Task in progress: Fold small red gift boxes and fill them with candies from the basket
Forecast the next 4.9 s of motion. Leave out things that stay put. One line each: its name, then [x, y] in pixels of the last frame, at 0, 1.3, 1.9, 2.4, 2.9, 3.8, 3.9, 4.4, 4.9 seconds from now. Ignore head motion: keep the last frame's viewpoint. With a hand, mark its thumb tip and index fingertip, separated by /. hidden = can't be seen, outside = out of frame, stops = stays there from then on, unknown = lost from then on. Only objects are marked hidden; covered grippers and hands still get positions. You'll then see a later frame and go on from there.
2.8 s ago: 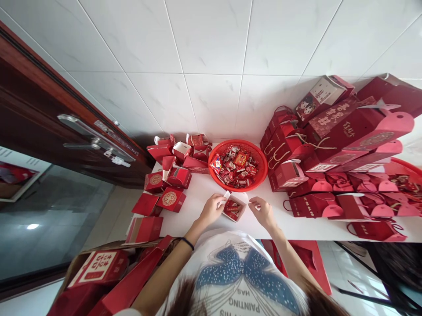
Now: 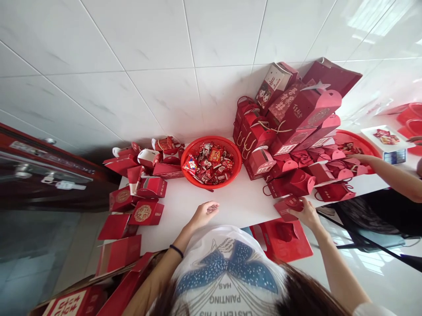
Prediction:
small red gift box: [289, 207] [314, 197] stops
small red gift box: [153, 187] [153, 187] [155, 189] [180, 195] [204, 202] [210, 209] [211, 208] [212, 205] [212, 205]
left hand: [219, 210]/[220, 208] [182, 207]/[184, 203] [148, 188]/[152, 188] [166, 204]/[169, 197] [194, 217]/[196, 201] [200, 219]/[200, 199] [201, 217]/[202, 198] [200, 181]/[204, 179] [206, 178]/[208, 171]
right hand: [288, 209]/[296, 198] [313, 191]/[331, 183] [341, 197]/[361, 192] [245, 194]/[242, 190] [209, 203]/[210, 189] [222, 212]/[217, 200] [222, 213]/[219, 200] [231, 179]/[230, 178] [222, 179]/[219, 180]

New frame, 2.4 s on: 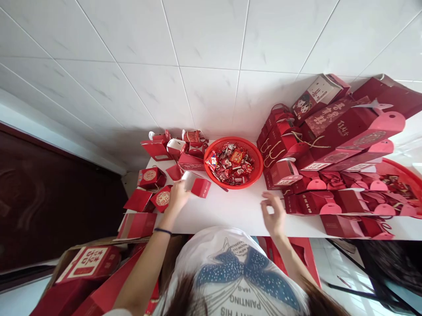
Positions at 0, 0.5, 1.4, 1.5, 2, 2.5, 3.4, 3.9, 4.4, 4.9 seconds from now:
small red gift box: [197, 186] [218, 198] [223, 206] [223, 206] [225, 203] stops
bunch of red and white wrapped candies: hidden hidden hidden hidden hidden hidden [245, 168] [248, 175] [257, 184] [253, 186]
left hand: [185, 191]/[188, 185] [207, 210]/[212, 195] [211, 213]/[215, 195] [212, 212]/[217, 194] [219, 177]/[223, 176] [224, 175]/[227, 169] [226, 171]/[229, 160] [226, 177]/[230, 173] [226, 182]/[226, 181] [232, 184]/[231, 182]
right hand: [265, 201]/[262, 196] [223, 200]/[226, 187] [235, 212]/[231, 199] [234, 213]/[233, 200] [250, 183]/[248, 182] [240, 180]/[237, 181] [245, 169]/[244, 169] [246, 173]/[247, 173] [255, 182]/[255, 182] [252, 185]/[252, 185]

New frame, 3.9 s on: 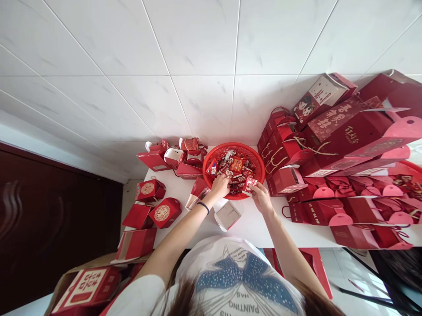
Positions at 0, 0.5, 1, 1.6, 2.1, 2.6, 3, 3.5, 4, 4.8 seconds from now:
bunch of red and white wrapped candies: [250, 186] [260, 195] [256, 198] [252, 195] [251, 197] [250, 194] [249, 194] [249, 193] [248, 195] [247, 199]
red and gold wrapped candy: hidden hidden hidden hidden hidden hidden hidden [224, 175] [223, 176] [226, 208]
left hand: [227, 187]/[231, 182] [228, 192]/[228, 190] [234, 194]/[233, 192] [239, 187]/[238, 182] [237, 179]/[239, 175] [227, 185]/[233, 173] [217, 174]/[219, 168] [223, 183]/[225, 177] [225, 168]/[226, 175] [231, 203]/[232, 203]
right hand: [248, 184]/[249, 183] [258, 194]/[258, 193] [255, 197]/[255, 196] [251, 193]/[248, 192] [252, 193]/[251, 193] [251, 194]/[250, 192] [250, 193]/[249, 193] [250, 193]/[249, 191] [250, 195]/[248, 191] [246, 200]/[245, 196]

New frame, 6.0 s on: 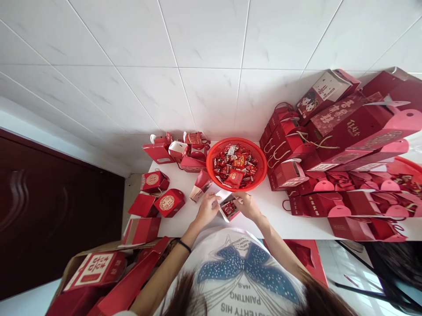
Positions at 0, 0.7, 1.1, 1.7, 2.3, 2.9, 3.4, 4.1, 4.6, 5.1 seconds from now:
small red gift box: [229, 208] [231, 210] [232, 212] [231, 212] [237, 212] [312, 239] [328, 225] [334, 228] stops
left hand: [216, 205]/[221, 199] [214, 215]/[223, 203] [216, 223]/[224, 225] [224, 213]/[230, 199] [236, 217]/[233, 204] [234, 216]/[235, 215] [232, 217]/[234, 217] [232, 215]/[233, 215] [200, 199]/[201, 197] [180, 202]/[174, 185]
right hand: [236, 201]/[230, 198] [240, 212]/[243, 205] [237, 213]/[240, 212] [241, 218]/[233, 210] [237, 222]/[241, 203] [307, 235]/[323, 228] [325, 222]/[341, 213] [303, 212]/[310, 212] [295, 219]/[300, 218] [263, 209]/[263, 207]

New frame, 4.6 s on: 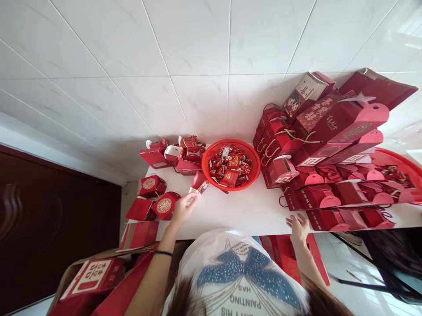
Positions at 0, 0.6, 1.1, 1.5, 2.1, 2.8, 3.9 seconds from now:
red gift box with round gold emblem: [166, 205] [169, 204] [217, 202] [228, 211] [227, 210] [227, 210] [222, 205]
left hand: [197, 199]/[197, 197] [177, 204]/[171, 188] [210, 215]/[214, 192] [222, 209]/[222, 210] [216, 210]/[226, 207] [219, 209]/[226, 199] [215, 194]/[213, 202]
right hand: [290, 213]/[295, 213] [258, 205]/[258, 203] [228, 204]/[229, 194] [239, 208]/[239, 200] [241, 211]/[233, 208] [237, 217]/[232, 213] [235, 216]/[227, 217]

